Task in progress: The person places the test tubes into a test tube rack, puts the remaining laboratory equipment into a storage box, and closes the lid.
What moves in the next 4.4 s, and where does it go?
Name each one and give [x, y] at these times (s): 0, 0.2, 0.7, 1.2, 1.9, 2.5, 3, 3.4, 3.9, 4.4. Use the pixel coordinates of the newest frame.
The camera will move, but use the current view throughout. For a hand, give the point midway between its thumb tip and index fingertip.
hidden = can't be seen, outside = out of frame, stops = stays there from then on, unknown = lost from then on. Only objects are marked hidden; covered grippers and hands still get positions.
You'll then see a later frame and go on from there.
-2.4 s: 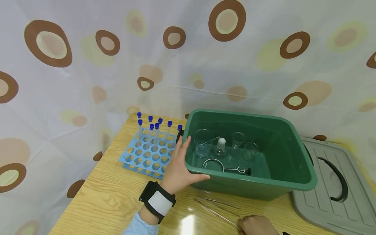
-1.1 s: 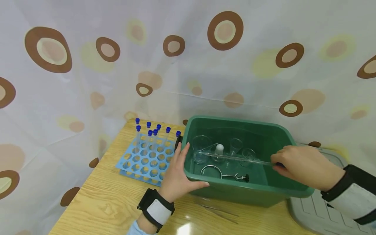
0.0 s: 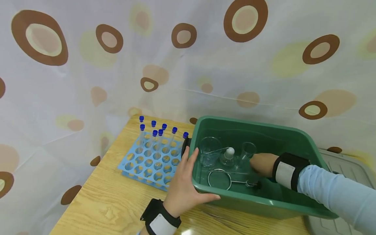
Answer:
metal tweezers: [227, 220] [227, 220] [227, 220] [227, 220] [227, 220] [223, 216] [226, 226] [237, 231] [259, 220] [265, 196]
right hand: [259, 171] [254, 173] [252, 173] [250, 172] unknown

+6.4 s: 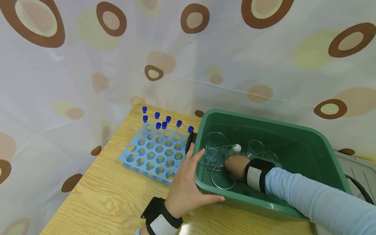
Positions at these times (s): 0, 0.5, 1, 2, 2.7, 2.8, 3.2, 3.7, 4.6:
clear plastic dropper: hidden hidden hidden outside outside outside [272, 233] [278, 193] [241, 175]
right hand: [235, 172] [235, 162] [213, 230] outside outside outside outside [298, 198] [258, 173]

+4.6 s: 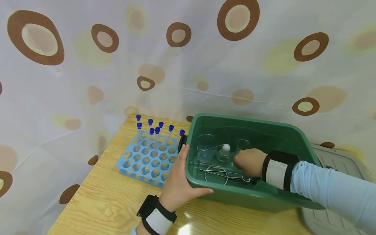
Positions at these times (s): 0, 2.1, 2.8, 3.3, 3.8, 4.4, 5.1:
gray box lid with black handle: [340, 183] hidden hidden [362, 203] [366, 193] [372, 179] [350, 159]

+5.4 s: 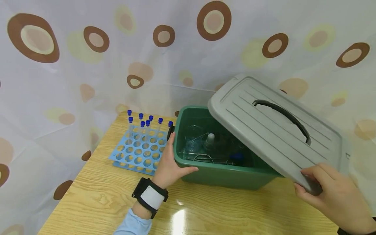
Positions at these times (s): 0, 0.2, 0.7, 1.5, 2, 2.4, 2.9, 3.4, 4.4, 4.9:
gray box lid with black handle: [277, 129] [261, 128] [235, 135] [230, 136] [230, 137] [231, 138] [232, 140] stops
left hand: [190, 147] [189, 147] [194, 150] [192, 149] [185, 148] [184, 149] [187, 149] [190, 152] [175, 147] [180, 136]
right hand: [300, 178] [290, 176] [270, 172] [267, 167] [266, 167] [267, 167] [266, 171] [266, 171] [295, 141] [282, 146]

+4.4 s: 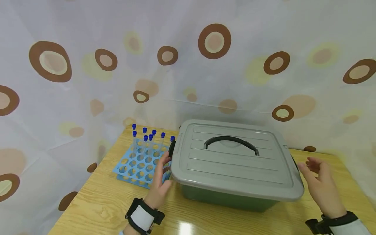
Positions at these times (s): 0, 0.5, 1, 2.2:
left hand: [176, 161] [181, 150] [183, 151] unknown
right hand: [301, 159] [287, 163] [290, 163] unknown

